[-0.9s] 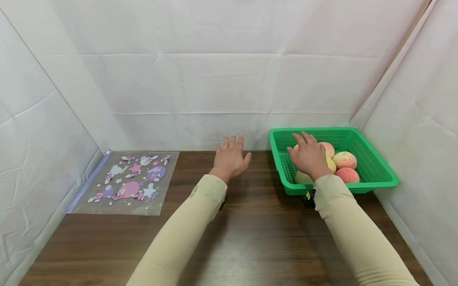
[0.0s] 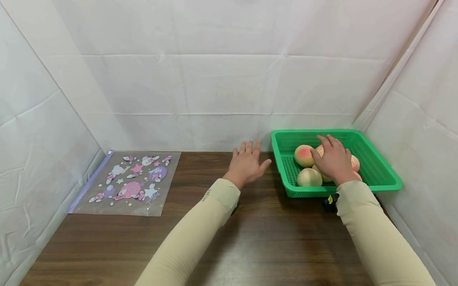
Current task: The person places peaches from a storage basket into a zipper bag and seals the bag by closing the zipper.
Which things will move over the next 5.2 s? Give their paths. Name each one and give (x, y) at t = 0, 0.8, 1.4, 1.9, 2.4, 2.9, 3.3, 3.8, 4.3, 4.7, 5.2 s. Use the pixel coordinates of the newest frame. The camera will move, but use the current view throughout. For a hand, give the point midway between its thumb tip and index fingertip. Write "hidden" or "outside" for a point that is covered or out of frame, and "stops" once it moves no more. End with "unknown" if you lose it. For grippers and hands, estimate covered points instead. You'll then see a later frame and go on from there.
green plastic basket of peaches: (334, 163) (334, 163) (334, 163) (334, 163) (334, 163) (334, 163) (331, 163) (331, 163) (331, 163) (325, 162) (318, 163)
right hand: (306, 143) (328, 145) (342, 148) (353, 152) (359, 157) (363, 160) (368, 162) (376, 167) (376, 167) (369, 165) (363, 167)

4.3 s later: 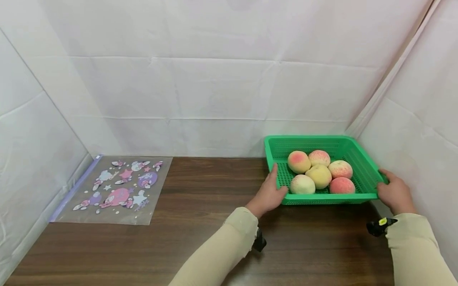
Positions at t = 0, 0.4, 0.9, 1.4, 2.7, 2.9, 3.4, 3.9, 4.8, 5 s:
green plastic basket of peaches: (324, 169) (318, 169) (311, 169) (304, 171) (282, 171) (279, 171) (272, 171) (263, 171) (251, 170) (250, 170)
left hand: (274, 171) (268, 171) (259, 171) (250, 172) (227, 173) (224, 174) (217, 174) (209, 175) (198, 175) (197, 175)
right hand: (369, 173) (362, 172) (356, 174) (350, 175) (330, 176) (327, 176) (319, 176) (311, 176) (299, 175) (299, 175)

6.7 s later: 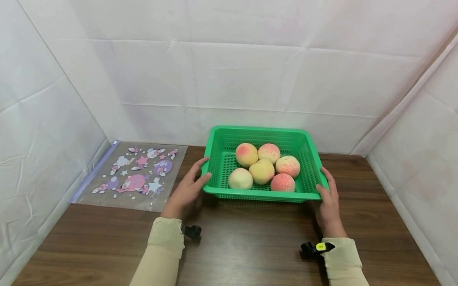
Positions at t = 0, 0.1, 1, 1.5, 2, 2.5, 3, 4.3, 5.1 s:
left hand: (206, 164) (202, 162) (170, 164) (158, 168) (157, 172) (157, 175) (156, 179) (154, 187) (153, 190)

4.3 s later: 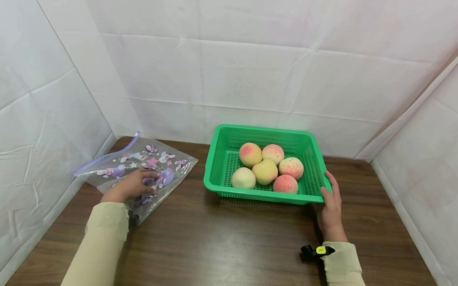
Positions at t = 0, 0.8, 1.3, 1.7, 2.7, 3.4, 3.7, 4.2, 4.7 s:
left hand: (157, 183) (156, 185) (156, 185) (159, 180) (156, 176) (157, 175) stops

